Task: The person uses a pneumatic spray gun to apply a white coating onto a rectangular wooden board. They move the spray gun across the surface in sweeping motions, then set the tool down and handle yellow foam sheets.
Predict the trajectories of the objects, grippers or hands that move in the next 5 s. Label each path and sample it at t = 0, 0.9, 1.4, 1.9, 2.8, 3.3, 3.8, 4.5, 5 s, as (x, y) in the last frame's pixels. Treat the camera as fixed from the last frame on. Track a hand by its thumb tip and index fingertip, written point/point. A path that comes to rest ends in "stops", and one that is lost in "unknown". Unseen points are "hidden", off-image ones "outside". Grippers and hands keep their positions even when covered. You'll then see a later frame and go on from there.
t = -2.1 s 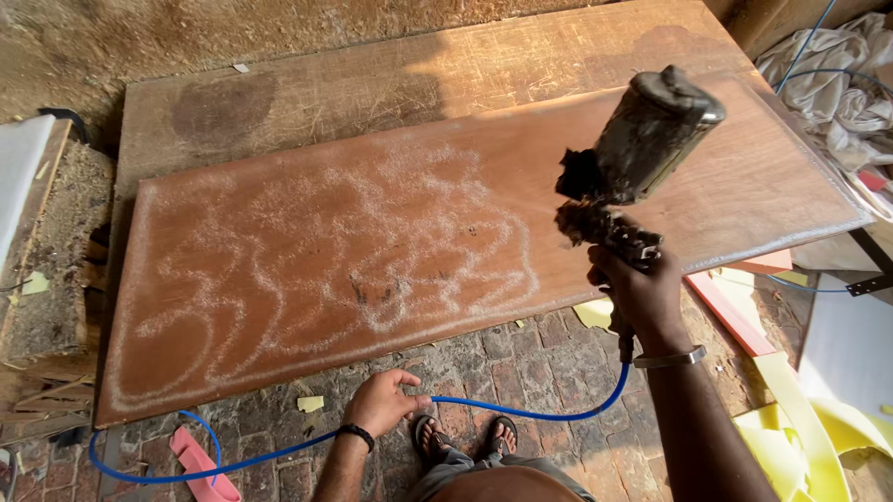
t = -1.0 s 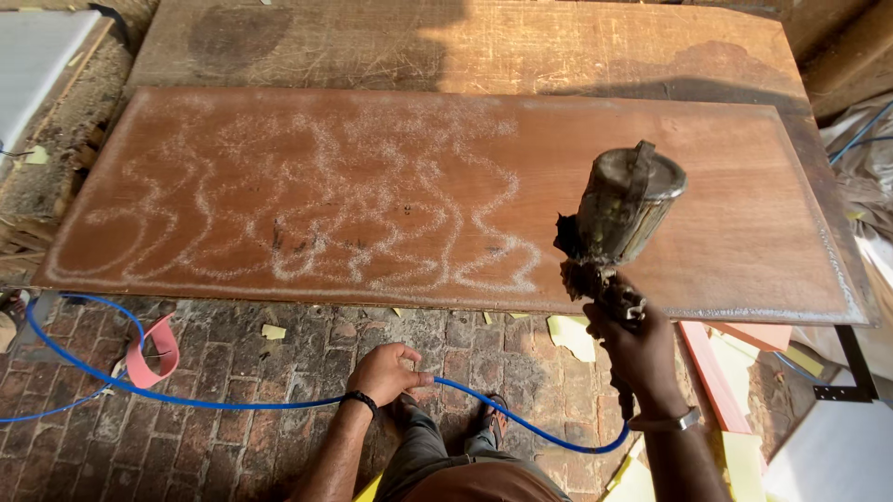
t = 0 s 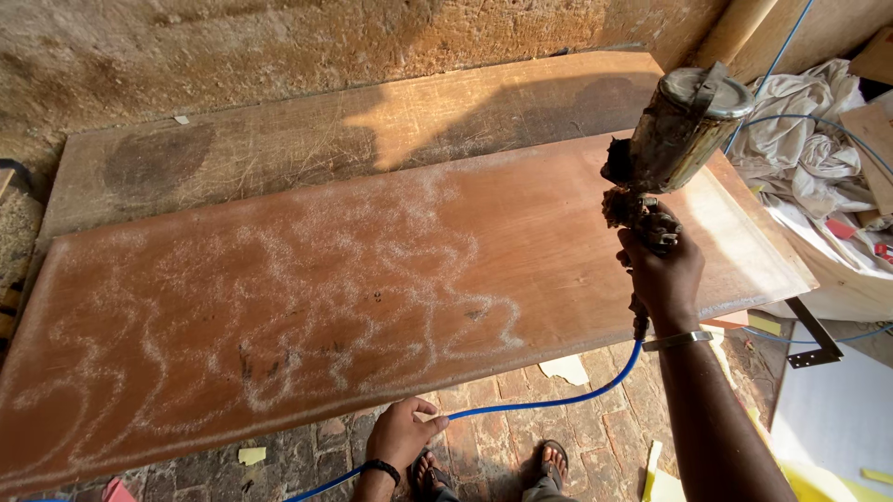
metal spray gun with cup: (649, 184) outside (862, 297) (695, 281) (711, 206) (711, 269) (758, 207) (753, 275) (822, 198)
blue air hose: (453, 416) (614, 416) (636, 429) (586, 433) (544, 412) (577, 420) (562, 412) (608, 421) (574, 399)
left hand: (445, 422)/(431, 416) (609, 418)/(586, 407) (631, 428)/(605, 410) (584, 437)/(556, 422) (541, 419)/(517, 410) (573, 421)/(547, 403) (559, 418)/(536, 408) (604, 422)/(578, 404) (571, 406)/(549, 396)
right hand: (625, 233)/(644, 205) (881, 299)/outside (850, 348)/(847, 327) (713, 336)/(703, 301) (700, 257)/(707, 224) (721, 319)/(716, 293) (739, 261)/(749, 225) (758, 327)/(757, 295) (788, 252)/(794, 226)

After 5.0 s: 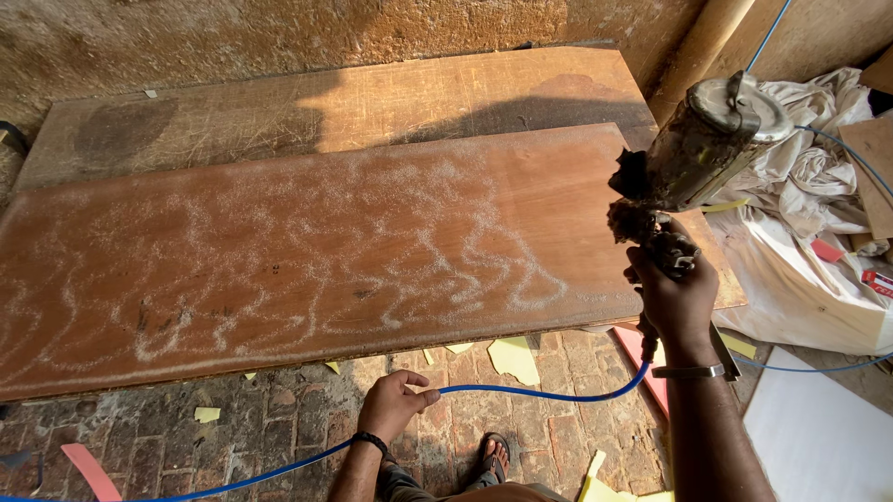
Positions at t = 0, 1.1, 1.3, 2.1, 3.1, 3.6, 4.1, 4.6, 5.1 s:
metal spray gun with cup: (667, 199) (700, 211) (755, 240) (773, 238) (762, 245) (502, 278) (291, 295) (66, 330) outside
blue air hose: (445, 390) (472, 378) (484, 388) (498, 396) (481, 405) (399, 439) (249, 493) outside outside
left hand: (437, 396)/(425, 385) (465, 386)/(452, 373) (478, 394)/(465, 382) (490, 399)/(479, 389) (473, 410)/(458, 398) (392, 445)/(374, 431) outside/(225, 492) outside outside
right hand: (631, 254)/(644, 227) (668, 264)/(688, 232) (707, 284)/(734, 257) (729, 287)/(749, 267) (710, 299)/(723, 278) (509, 337)/(512, 307) (302, 351)/(309, 320) (87, 383)/(97, 347) outside/(8, 284)

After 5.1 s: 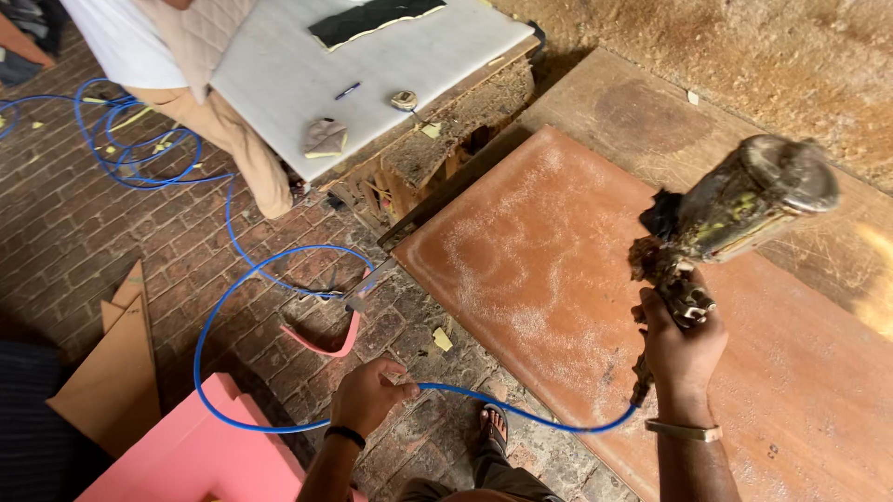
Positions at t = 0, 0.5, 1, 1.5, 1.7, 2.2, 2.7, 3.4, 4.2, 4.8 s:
metal spray gun with cup: (695, 248) (604, 240) (589, 287) (623, 313) (649, 327) (838, 498) outside outside outside (743, 337)
blue air hose: (423, 386) (400, 295) (397, 277) (418, 283) (435, 292) (475, 311) (506, 353) (530, 383) (537, 388) (448, 300)
left hand: (418, 394)/(401, 375) (394, 297)/(390, 274) (394, 274)/(399, 255) (414, 283)/(417, 261) (432, 290)/(434, 268) (469, 309)/(471, 289) (499, 353)/(507, 331) (519, 372)/(527, 370) (527, 376)/(534, 371) (466, 289)/(464, 286)
right hand: (646, 298)/(672, 274) (578, 277)/(589, 267) (554, 317)/(570, 315) (578, 338)/(591, 341) (601, 353)/(613, 355) (732, 467)/(784, 486) outside outside outside (678, 362)/(708, 352)

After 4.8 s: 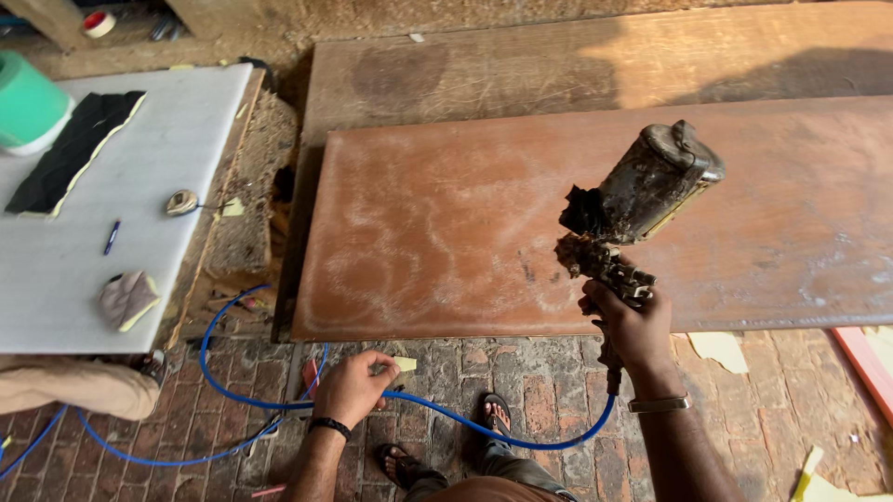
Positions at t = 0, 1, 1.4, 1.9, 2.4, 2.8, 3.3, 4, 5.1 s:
metal spray gun with cup: (617, 231) (369, 280) (321, 189) (232, 180) (254, 202) (257, 181) (257, 181) hidden hidden
blue air hose: (391, 395) (232, 416) (201, 410) (190, 401) (177, 414) (157, 342) (157, 342) (157, 342) hidden
left hand: (397, 370)/(393, 367) (249, 380)/(251, 379) (205, 384)/(206, 385) (180, 400)/(176, 399) (182, 409)/(184, 403) (218, 344)/(227, 339) (282, 433)/(300, 439) outside outside
right hand: (595, 285)/(605, 258) (374, 335)/(387, 321) (308, 235)/(322, 233) (227, 212)/(253, 202) (253, 238)/(282, 213) (226, 261)/(242, 252) outside/(322, 467) outside outside

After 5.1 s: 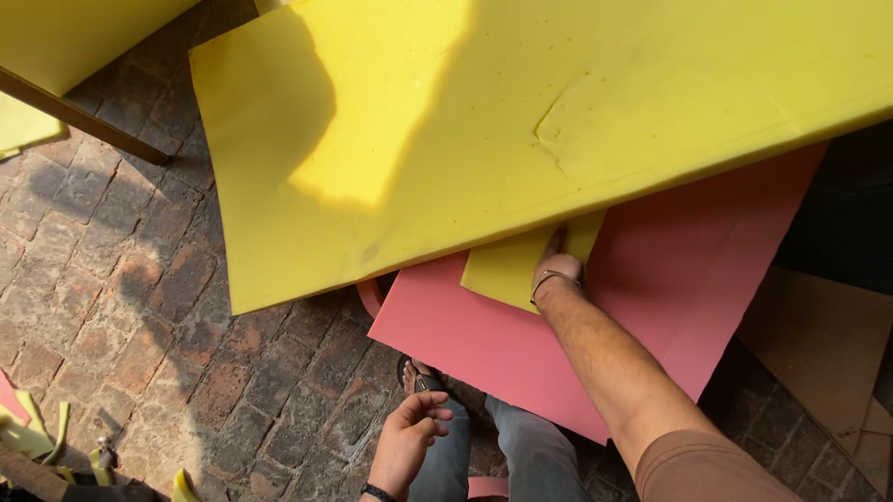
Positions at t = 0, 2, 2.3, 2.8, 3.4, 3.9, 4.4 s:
large yellow foam sheet: (544, 112) (342, 5) (211, 40) (145, 81) (506, 98) (641, 220) (491, 165)
right hand: (552, 296)/(559, 249) (515, 250)/(437, 294) (582, 187)/(536, 176) (593, 20)/(575, 11) outside (731, 168)/(712, 92) (592, 265)/(554, 222)

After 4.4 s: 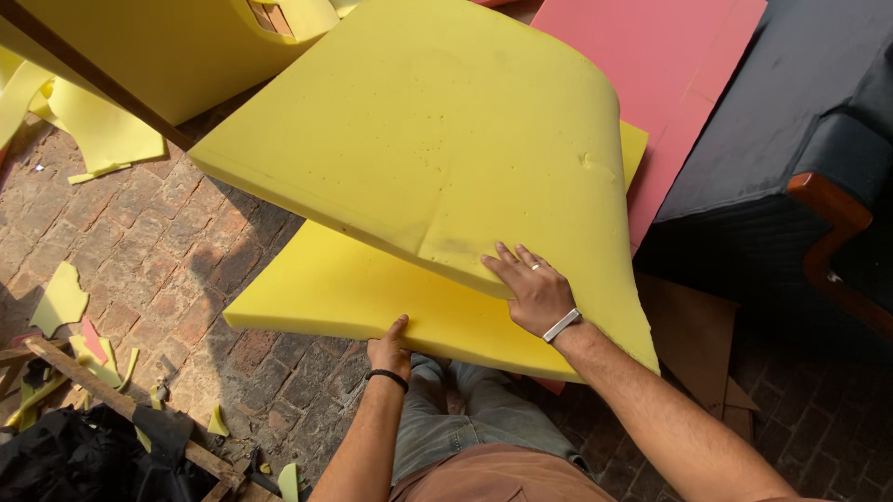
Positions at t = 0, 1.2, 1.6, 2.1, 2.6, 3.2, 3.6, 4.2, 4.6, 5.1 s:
large yellow foam sheet: (474, 195) (584, 214) (583, 209) (587, 172) (574, 172) (563, 166) (553, 157) (537, 200) (537, 204) (548, 205)
left hand: (403, 318)/(387, 317) (337, 336)/(334, 334) (357, 351)/(345, 367) (479, 269)/(486, 248) (478, 253)/(488, 242) (474, 253)/(462, 244) (437, 279)/(426, 276) (365, 377)/(372, 386) (331, 358)/(353, 359) (346, 322)/(350, 323)
right hand: (523, 290)/(491, 253) (755, 211)/(747, 207) (712, 207)/(717, 197) (675, 248)/(665, 223) (673, 238)/(656, 220) (654, 233)/(642, 205) (649, 224)/(643, 189) (665, 189)/(678, 166) (673, 185)/(682, 173) (847, 155)/(826, 140)

